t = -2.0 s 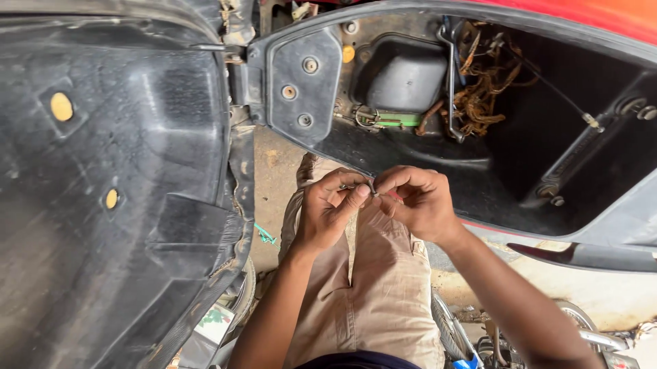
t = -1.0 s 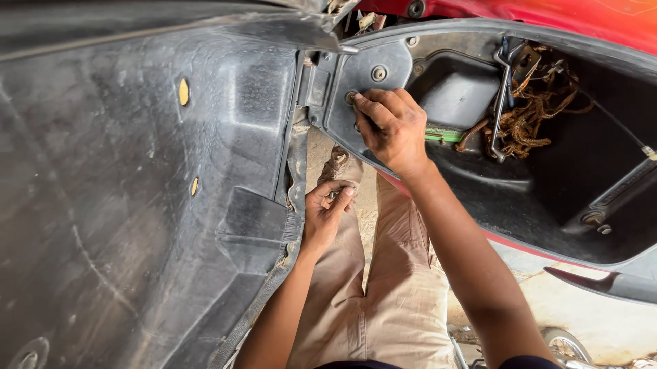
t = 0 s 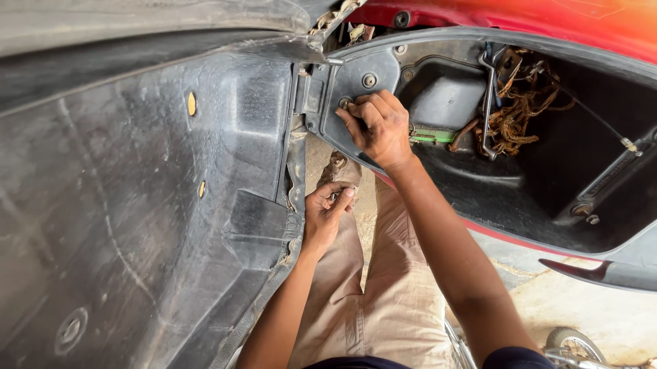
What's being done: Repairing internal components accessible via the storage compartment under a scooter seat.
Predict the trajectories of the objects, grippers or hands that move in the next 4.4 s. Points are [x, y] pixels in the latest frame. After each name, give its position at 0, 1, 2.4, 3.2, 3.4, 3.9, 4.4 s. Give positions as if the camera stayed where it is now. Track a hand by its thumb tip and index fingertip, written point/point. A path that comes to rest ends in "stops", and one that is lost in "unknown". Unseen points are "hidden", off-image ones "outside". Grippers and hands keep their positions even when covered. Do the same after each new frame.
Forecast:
right hand: [340, 112]/[353, 109] [331, 110]/[350, 103] [350, 111]/[365, 109] [352, 114]/[369, 108] [352, 110]/[370, 103] [352, 111]/[371, 108] [365, 115]/[379, 114]

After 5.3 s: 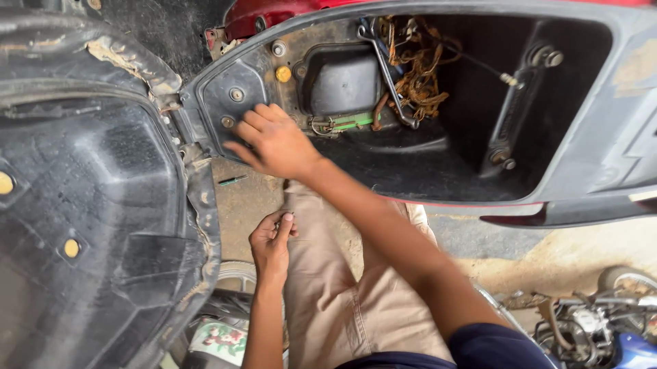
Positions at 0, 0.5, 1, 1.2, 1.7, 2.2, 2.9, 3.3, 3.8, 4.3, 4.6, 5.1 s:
small silver bolt: hidden hidden hidden hidden [329, 221] [301, 199] [324, 230] [315, 232] [292, 192] [289, 183] [281, 189] [275, 184]
small metal washer: hidden hidden hidden hidden [344, 220] [343, 173] [326, 232] [317, 234] [305, 204] [294, 179] [314, 175] hidden
left hand: [287, 217]/[289, 213] [310, 228]/[312, 219] [314, 197]/[316, 189] [315, 205]/[321, 195] [311, 224]/[315, 210] [289, 196]/[308, 193] [312, 231]/[316, 218] [307, 231]/[311, 220] [276, 181]/[301, 188] [262, 179]/[293, 175] [270, 193]/[293, 173] [267, 187]/[279, 177]
right hand: [233, 146]/[248, 138] [348, 138]/[359, 134] [354, 146]/[345, 141] [357, 202]/[356, 192] [346, 221]/[341, 217] [350, 172]/[345, 174] [337, 235]/[334, 207] [328, 237]/[326, 188] [350, 150]/[350, 141] [294, 188]/[298, 173] [316, 178]/[312, 169] [329, 174]/[318, 161]

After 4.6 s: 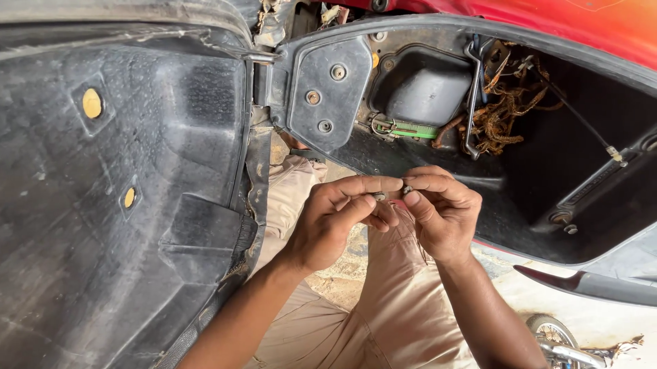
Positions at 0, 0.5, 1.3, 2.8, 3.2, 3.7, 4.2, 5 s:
small silver bolt: [379, 196] [376, 189] [380, 192] [322, 125] [322, 123] [324, 123] hidden hidden
left hand: [368, 197]/[395, 183] [366, 189]/[383, 183] [326, 177]/[334, 173] [374, 270]/[368, 259] [379, 257]/[369, 252] stops
right hand: [407, 193]/[407, 183] [435, 200]/[432, 183] [380, 201]/[383, 193] [321, 129]/[327, 126] [320, 128]/[332, 127] [314, 127]/[330, 127] [318, 128]/[328, 122] [317, 133]/[324, 127]

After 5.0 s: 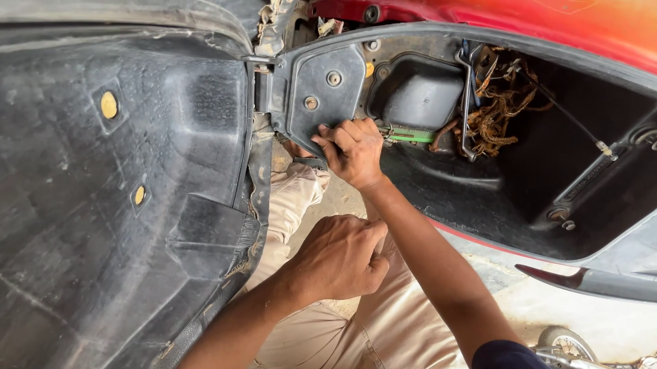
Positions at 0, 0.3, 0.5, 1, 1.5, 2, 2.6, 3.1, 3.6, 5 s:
left hand: [371, 254]/[363, 255] [371, 254]/[365, 255] [372, 253]/[365, 254] [374, 253]/[365, 253] [372, 252]/[365, 252] [376, 250]/[370, 250] [380, 249]/[372, 248] [378, 248]/[371, 248] [374, 243]/[368, 243] [390, 199]/[390, 193]
right hand: [313, 139]/[320, 132] [315, 140]/[319, 133] [313, 137]/[326, 133] [316, 140]/[323, 135] [315, 137]/[328, 135] [323, 142]/[331, 138] [319, 137]/[330, 136] [333, 141]/[327, 133] [329, 146]/[330, 137] [331, 143]/[341, 140]

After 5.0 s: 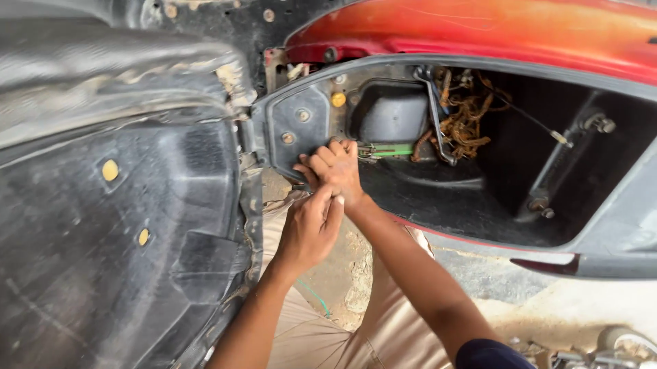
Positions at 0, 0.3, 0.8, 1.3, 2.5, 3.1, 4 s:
left hand: [343, 199]/[345, 195] [322, 186]/[314, 164] [283, 179]/[279, 168] [284, 177]/[279, 167] [261, 169]/[256, 160] [255, 171]/[251, 162] [251, 172]/[248, 165]
right hand: [296, 164]/[302, 159] [294, 185]/[294, 164] [293, 172]/[290, 162] [296, 171]/[292, 160] [322, 163]/[319, 151] [289, 169]/[291, 163] [285, 165]/[283, 158]

